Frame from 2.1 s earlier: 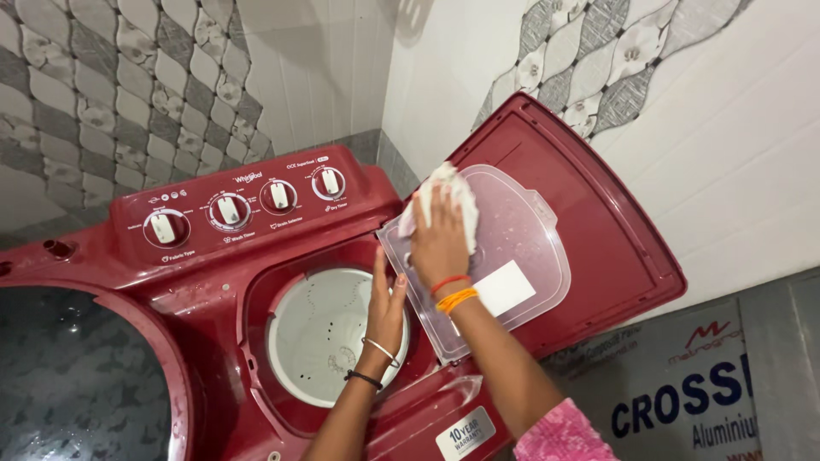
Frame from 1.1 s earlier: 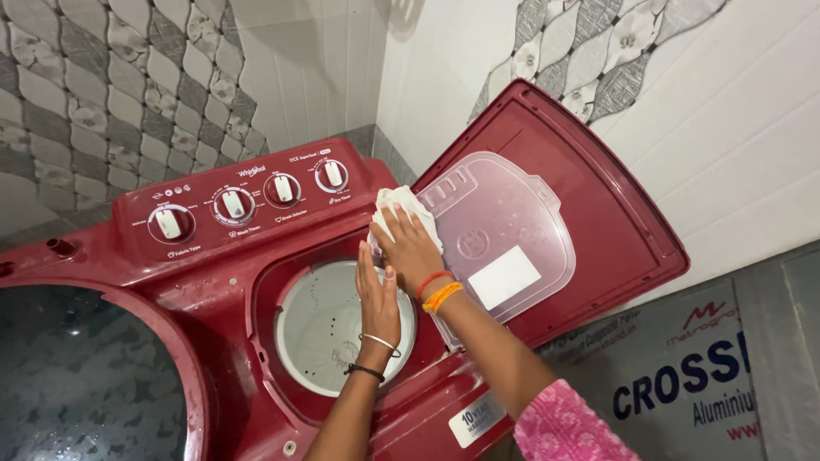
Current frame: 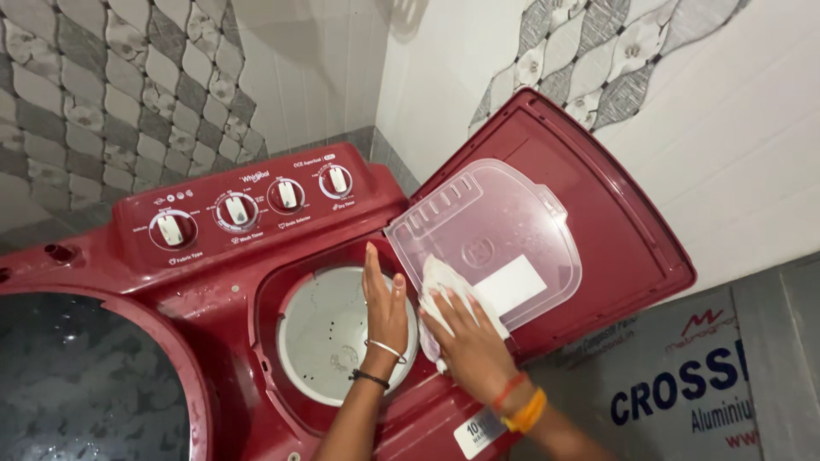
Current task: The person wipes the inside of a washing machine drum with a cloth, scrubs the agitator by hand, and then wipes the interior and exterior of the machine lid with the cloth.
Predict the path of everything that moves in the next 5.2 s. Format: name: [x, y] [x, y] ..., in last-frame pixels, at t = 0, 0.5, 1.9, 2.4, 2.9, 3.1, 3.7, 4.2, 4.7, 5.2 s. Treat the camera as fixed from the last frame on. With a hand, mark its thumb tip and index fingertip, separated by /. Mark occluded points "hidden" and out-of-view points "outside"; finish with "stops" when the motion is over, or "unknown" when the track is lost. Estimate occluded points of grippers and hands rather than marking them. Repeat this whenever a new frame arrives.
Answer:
white cloth: [454, 297] [425, 221] [541, 255] [458, 302] [448, 224] [422, 263] [481, 207] [440, 287] [477, 201] [443, 305]
left hand: [400, 276]/[370, 248] [404, 282]/[372, 250] [418, 286]/[391, 257] [416, 283]/[388, 256] [411, 283]/[384, 258] [411, 285]/[384, 257] [411, 283]/[383, 256] [414, 284]/[385, 254] [411, 282]/[382, 254] [407, 280]/[379, 252]
right hand: [441, 350]/[419, 311] [415, 249]/[402, 211] [509, 289]/[522, 240] [437, 354]/[430, 313] [420, 255]/[428, 217] [410, 301]/[399, 269] [454, 231]/[466, 193] [427, 328]/[417, 290] [451, 224]/[459, 185] [424, 348]/[417, 312]

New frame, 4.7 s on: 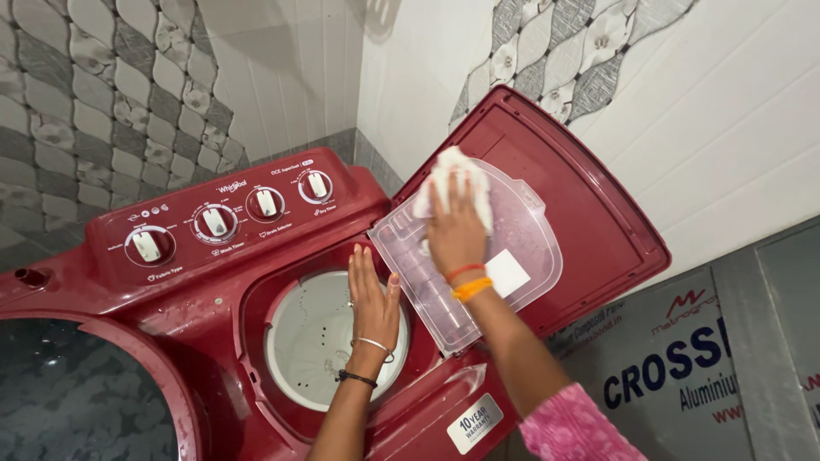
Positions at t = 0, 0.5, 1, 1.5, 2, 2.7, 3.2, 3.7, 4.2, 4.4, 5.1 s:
white cloth: [454, 190] [428, 296] [383, 239] [419, 279] [446, 189] [518, 229] [504, 210] [456, 279] [501, 233] [467, 191] [434, 299]
right hand: [430, 215]/[435, 175] [413, 339]/[402, 305] [368, 271]/[357, 240] [410, 321]/[395, 282] [430, 209]/[423, 170] [493, 261]/[499, 218] [477, 246]/[481, 198] [427, 323]/[424, 280] [471, 264]/[479, 221] [440, 224]/[445, 186] [428, 348]/[416, 308]

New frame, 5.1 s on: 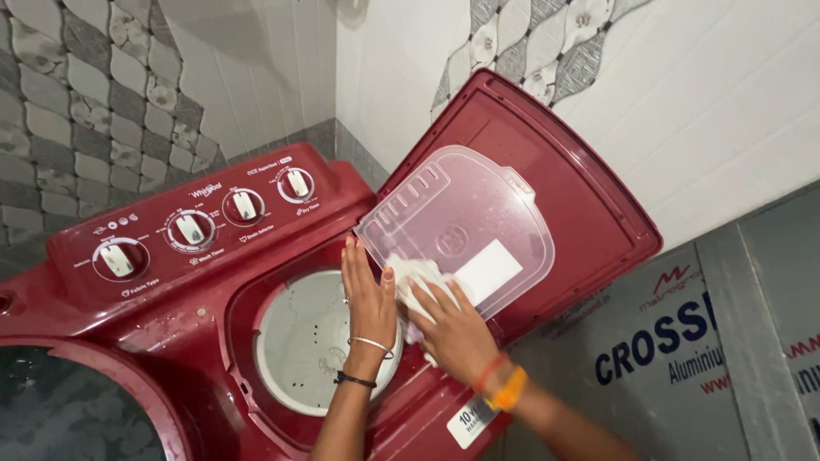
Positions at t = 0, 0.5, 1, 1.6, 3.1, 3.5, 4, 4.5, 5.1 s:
white cloth: [422, 289] [377, 233] [477, 164] [412, 199] [415, 206] [424, 275] [427, 182] [393, 210] [514, 239]
right hand: [419, 339]/[404, 300] [366, 272]/[356, 242] [455, 194]/[453, 150] [401, 230]/[388, 197] [390, 241]/[396, 201] [421, 323]/[412, 282] [396, 215]/[405, 177] [380, 235]/[367, 204] [485, 268]/[498, 226]

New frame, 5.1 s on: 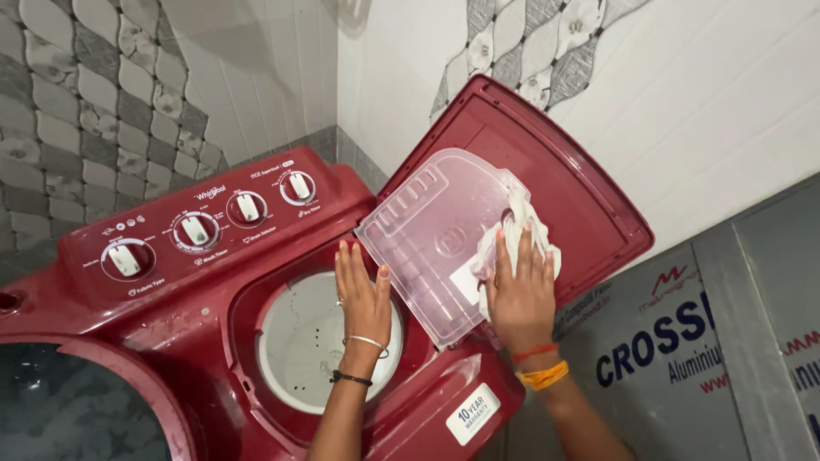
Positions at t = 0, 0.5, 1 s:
white cloth: [515, 239] [412, 196] [425, 290]
right hand: [486, 268]/[500, 226] [390, 218]/[395, 178] [415, 327]/[399, 292]

